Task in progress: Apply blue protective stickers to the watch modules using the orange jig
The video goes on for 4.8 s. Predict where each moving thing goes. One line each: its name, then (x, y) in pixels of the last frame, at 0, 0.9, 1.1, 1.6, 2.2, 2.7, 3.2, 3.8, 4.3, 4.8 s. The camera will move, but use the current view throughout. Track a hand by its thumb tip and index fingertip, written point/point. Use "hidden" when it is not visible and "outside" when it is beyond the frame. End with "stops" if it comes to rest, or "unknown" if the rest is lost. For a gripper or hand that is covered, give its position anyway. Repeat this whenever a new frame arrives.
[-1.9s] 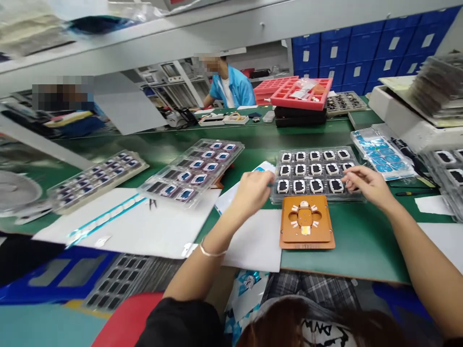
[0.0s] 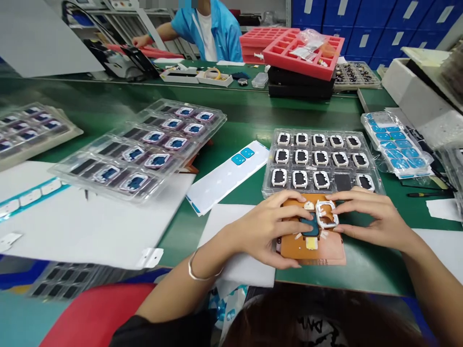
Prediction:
white watch module frame: (327, 214) (311, 223) (313, 224) (347, 182) stops
white watch module frame: (365, 182) (365, 182) (365, 182) (365, 182) (365, 182) (365, 182) (365, 182) (365, 182) (365, 182) (348, 200)
blue protective sticker: (310, 225) (311, 223) (313, 224) (347, 182) stops
blue protective sticker: (238, 160) (238, 160) (238, 160) (238, 160) (238, 160) (238, 160) (239, 155) (314, 227) stops
left hand: (301, 269)/(316, 234) (311, 241)/(309, 214) (314, 246)/(315, 212) (281, 177)/(280, 169) (248, 159)/(233, 157) (249, 162)/(234, 160) (245, 161)/(246, 152) (312, 235)/(318, 237) (317, 253)/(313, 243) (313, 254)/(309, 241)
right hand: (336, 226)/(333, 219) (320, 236)/(318, 230) (321, 237)/(318, 227) (353, 186)/(350, 180) (361, 179)/(358, 180) (365, 178)/(364, 179) (369, 182)/(368, 177) (362, 182)/(363, 180) (355, 184)/(357, 183) (357, 200)/(353, 185)

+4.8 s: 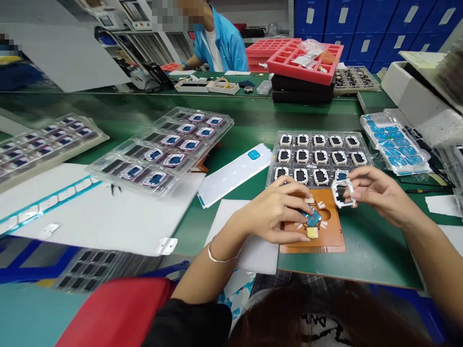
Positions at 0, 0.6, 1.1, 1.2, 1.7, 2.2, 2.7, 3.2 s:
white watch module frame: (343, 193) (327, 201) (325, 202) (325, 203) (321, 212) (310, 213) (315, 214) (364, 176)
blue protective sticker: (312, 218) (314, 219) (314, 220) (313, 220) (311, 213) (310, 213) (315, 215) (364, 177)
left hand: (310, 241)/(307, 231) (310, 239)/(309, 228) (310, 247)/(318, 228) (310, 246)/(316, 228) (313, 226)/(307, 204) (317, 236)/(309, 203) (318, 237)/(319, 200) (259, 158)/(249, 152)
right hand: (350, 191)/(347, 180) (332, 206)/(326, 194) (331, 211)/(324, 195) (332, 211)/(324, 197) (328, 220)/(323, 210) (317, 224)/(315, 216) (324, 220)/(322, 208) (370, 181)/(369, 177)

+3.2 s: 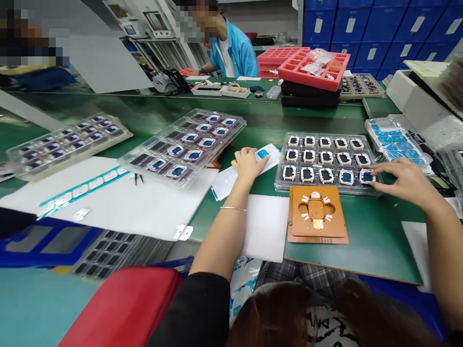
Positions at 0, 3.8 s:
blue protective sticker: (263, 153) (323, 185)
right hand: (372, 180)/(372, 177) (329, 182)/(329, 179)

